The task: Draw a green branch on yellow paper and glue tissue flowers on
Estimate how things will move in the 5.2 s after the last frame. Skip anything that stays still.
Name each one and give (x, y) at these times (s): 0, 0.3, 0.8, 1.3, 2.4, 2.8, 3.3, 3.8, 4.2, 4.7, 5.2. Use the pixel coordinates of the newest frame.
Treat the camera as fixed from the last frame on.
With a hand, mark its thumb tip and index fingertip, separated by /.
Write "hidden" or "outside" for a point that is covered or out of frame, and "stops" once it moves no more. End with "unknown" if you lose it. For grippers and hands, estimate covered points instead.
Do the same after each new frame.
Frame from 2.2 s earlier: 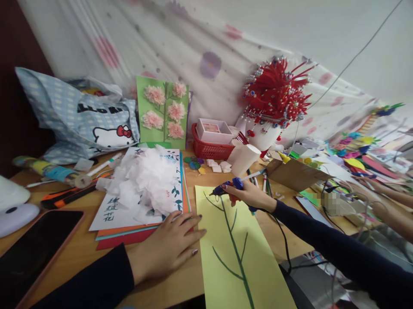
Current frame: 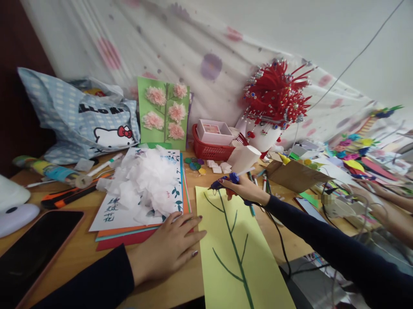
blue hot glue gun: (228, 181) (232, 186) (232, 186) (222, 183) (225, 188) (226, 190) (228, 190) (233, 187) stops
right hand: (220, 181)/(230, 197) (222, 185)/(233, 200) (222, 188)/(234, 204) (212, 183)/(224, 198) (215, 192)/(223, 200) (215, 194)/(223, 203) (219, 193)/(232, 207) (221, 191)/(233, 204) (222, 192)/(230, 199) (222, 189)/(233, 199) (222, 186)/(234, 198)

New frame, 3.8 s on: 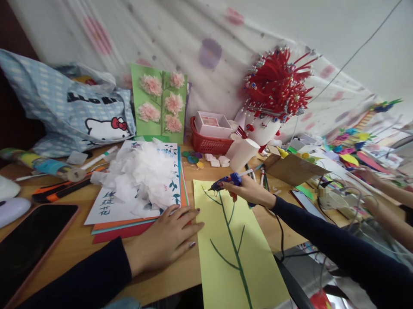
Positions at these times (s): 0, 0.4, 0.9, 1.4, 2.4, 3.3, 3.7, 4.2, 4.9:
right hand: (219, 184)/(231, 197) (220, 184)/(227, 191) (220, 182)/(230, 191) (220, 179)/(232, 191) (216, 177)/(227, 190) (215, 175)/(225, 189) (215, 176)/(226, 189) (220, 177)/(230, 192) (224, 182)/(234, 197)

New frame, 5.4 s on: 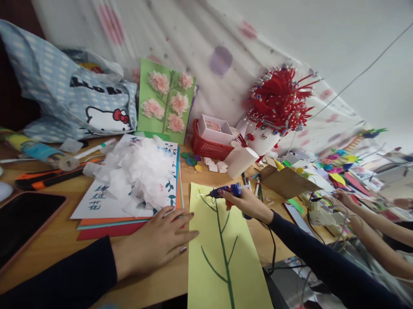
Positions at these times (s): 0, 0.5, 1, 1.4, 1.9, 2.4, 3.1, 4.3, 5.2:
blue hot glue gun: (230, 191) (231, 194) (227, 196) (227, 197) (226, 194) (221, 193) (220, 188) (218, 182) (220, 181)
right hand: (220, 191)/(229, 207) (219, 193)/(229, 210) (217, 196)/(228, 213) (216, 197)/(226, 214) (213, 196)/(224, 212) (209, 193)/(219, 208) (207, 188)/(216, 204) (206, 181)/(219, 198) (207, 181)/(217, 196)

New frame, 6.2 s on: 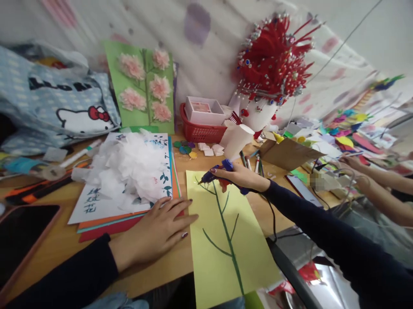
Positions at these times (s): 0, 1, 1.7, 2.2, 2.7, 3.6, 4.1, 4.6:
blue hot glue gun: (224, 170) (292, 173) (296, 182) stops
left hand: (185, 228)/(197, 218) (177, 232)/(197, 225) (178, 236)/(198, 227) (179, 236)/(200, 226) (175, 231)/(200, 221) (178, 233)/(201, 223) (158, 195)/(172, 200) (184, 154)/(191, 149)
right hand: (210, 168)/(219, 181) (277, 165)/(274, 177) (290, 177)/(286, 182) (297, 189)/(296, 190) (251, 178)/(251, 179) (259, 178)/(258, 182) unknown

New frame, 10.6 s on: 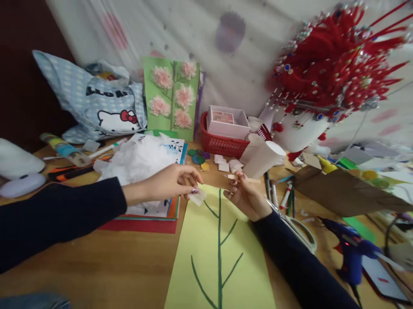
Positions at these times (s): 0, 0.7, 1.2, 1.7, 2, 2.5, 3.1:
thin wooden stick: (232, 177) (225, 218) (224, 220) (220, 226) (231, 234) (237, 213) (226, 215)
left hand: (193, 191)/(199, 185) (195, 200)/(203, 193) (193, 198)/(204, 191) (188, 200)/(203, 192) (186, 200)/(202, 193) (172, 184)/(182, 184) (173, 211)/(198, 204)
right hand: (240, 174)/(237, 176) (214, 208)/(210, 213) (211, 208)/(208, 212) (205, 209)/(204, 217) (216, 217)/(209, 222) (224, 200)/(222, 213) (212, 202)/(212, 215)

